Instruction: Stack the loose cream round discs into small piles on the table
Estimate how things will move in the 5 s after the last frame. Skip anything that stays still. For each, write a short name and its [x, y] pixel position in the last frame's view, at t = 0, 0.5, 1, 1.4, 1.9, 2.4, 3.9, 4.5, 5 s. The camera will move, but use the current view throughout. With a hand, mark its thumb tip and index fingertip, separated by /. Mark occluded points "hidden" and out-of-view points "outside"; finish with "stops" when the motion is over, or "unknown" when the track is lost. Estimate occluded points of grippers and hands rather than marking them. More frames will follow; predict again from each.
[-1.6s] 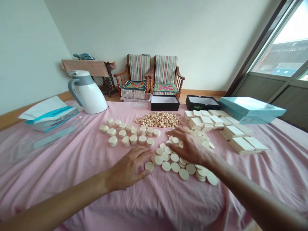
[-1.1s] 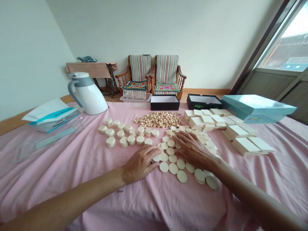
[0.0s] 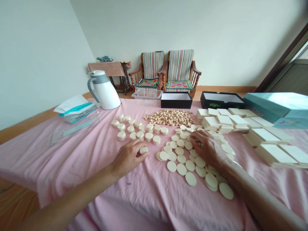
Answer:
cream round disc: [158, 156] [158, 156] [146, 146] [142, 149] [137, 147] [137, 145] [137, 145] [137, 145] hidden
cream round disc: [164, 156] [164, 156] [164, 156] [164, 156] [164, 156] [164, 156] [158, 155] [133, 140] [136, 144]
left hand: [146, 152]/[147, 149] [163, 162]/[165, 152] [146, 150]/[149, 144] [141, 153]/[145, 150] [136, 150]/[139, 147] [157, 159]/[162, 154] [160, 160]/[163, 158] [135, 144]/[140, 138] [139, 147]/[143, 142]

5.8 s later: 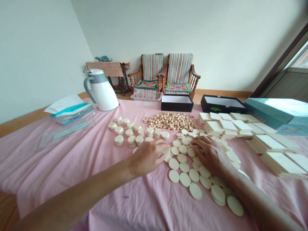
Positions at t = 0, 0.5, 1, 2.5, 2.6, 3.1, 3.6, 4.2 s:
cream round disc: [167, 151] [149, 139] stops
cream round disc: [167, 158] [167, 158] [167, 158] [130, 140] stops
left hand: [165, 152]/[171, 148] [150, 141]/[155, 132] [166, 160]/[170, 158] [125, 141]/[136, 140] [124, 140]/[137, 139] [162, 163]/[172, 161] [167, 162]/[172, 163] [166, 163]/[172, 164]
right hand: [194, 147]/[191, 145] [194, 146]/[192, 145] [194, 146]/[191, 145] [194, 148]/[191, 145] [194, 148]/[191, 145] [194, 147]/[191, 142] [170, 135]/[167, 131] [166, 135]/[165, 131]

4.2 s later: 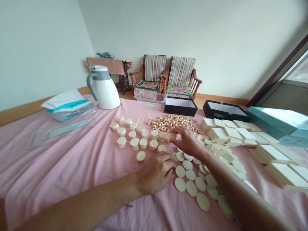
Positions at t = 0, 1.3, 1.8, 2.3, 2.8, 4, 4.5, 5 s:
cream round disc: hidden hidden hidden hidden hidden [191, 140] [182, 148] [178, 142]
cream round disc: [180, 184] [180, 184] [180, 184] [194, 188] [180, 183] stops
left hand: [172, 169]/[178, 171] [176, 171]/[184, 164] [190, 176]/[191, 155] [203, 168]/[204, 155] [220, 148]/[224, 140] [169, 176]/[173, 184] stops
right hand: [172, 139]/[171, 136] [183, 146]/[181, 146] [211, 149]/[205, 151] [211, 145]/[206, 145] [218, 141]/[211, 141] [190, 139]/[186, 138] [184, 150]/[181, 147] [190, 141]/[182, 136]

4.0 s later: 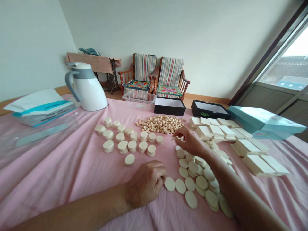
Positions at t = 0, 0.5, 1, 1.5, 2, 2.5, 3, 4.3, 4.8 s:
cream round disc: [180, 140] [171, 148] [168, 142] [168, 142] hidden hidden hidden hidden hidden
cream round disc: hidden hidden [177, 137] [179, 136] [168, 141] [168, 141] [168, 141] [168, 141] hidden
cream round disc: hidden hidden hidden hidden hidden hidden hidden [182, 141] [169, 141]
right hand: [179, 139]/[175, 138] [173, 150]/[171, 148] [179, 141]/[171, 136] [180, 138]/[176, 135] [167, 142]/[172, 143] [169, 144]/[167, 139] [188, 136]/[185, 135] [177, 141]/[174, 138] [167, 143]/[169, 140]

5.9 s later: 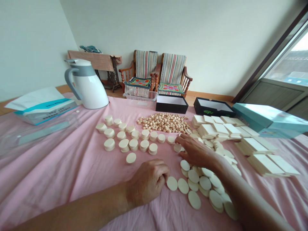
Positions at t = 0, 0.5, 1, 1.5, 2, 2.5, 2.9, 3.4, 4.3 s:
cream round disc: [178, 148] [173, 139] [171, 138] [171, 138] [171, 138] [171, 138] hidden hidden hidden
cream round disc: hidden hidden [181, 147] [181, 146] [179, 150] [175, 138] [171, 137] stops
cream round disc: [172, 184] [172, 184] [172, 184] [172, 184] [172, 184] [172, 184] [172, 184] [172, 184] [165, 151]
left hand: [160, 176]/[166, 184] [160, 176]/[165, 184] [160, 177]/[165, 185] [160, 177]/[165, 185] [160, 178]/[165, 185] [160, 177]/[164, 185] [160, 177]/[165, 184] [159, 173]/[162, 180] [162, 184]/[157, 192]
right hand: [182, 152]/[178, 148] [181, 143]/[174, 138] [187, 145]/[178, 142] [186, 150]/[179, 148] [182, 154]/[180, 151] [178, 140]/[177, 138] [171, 140]/[173, 138] [183, 181]/[175, 172] [168, 155]/[167, 151]

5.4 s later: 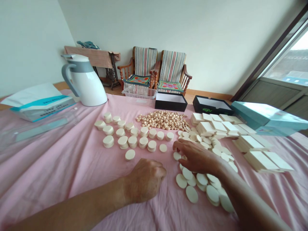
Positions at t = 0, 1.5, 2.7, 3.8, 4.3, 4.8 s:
cream round disc: [177, 156] [161, 148] [161, 148] hidden hidden hidden
cream round disc: hidden hidden hidden hidden [193, 141] [172, 151]
left hand: [160, 178]/[156, 186] [159, 179]/[155, 186] [160, 183]/[155, 189] [157, 167]/[163, 171] [158, 174]/[166, 178] [158, 173]/[166, 176]
right hand: [181, 158]/[178, 155] [179, 140]/[176, 139] [165, 147]/[166, 146] [195, 148]/[192, 144] [194, 142]/[193, 143] [179, 152]/[174, 152]

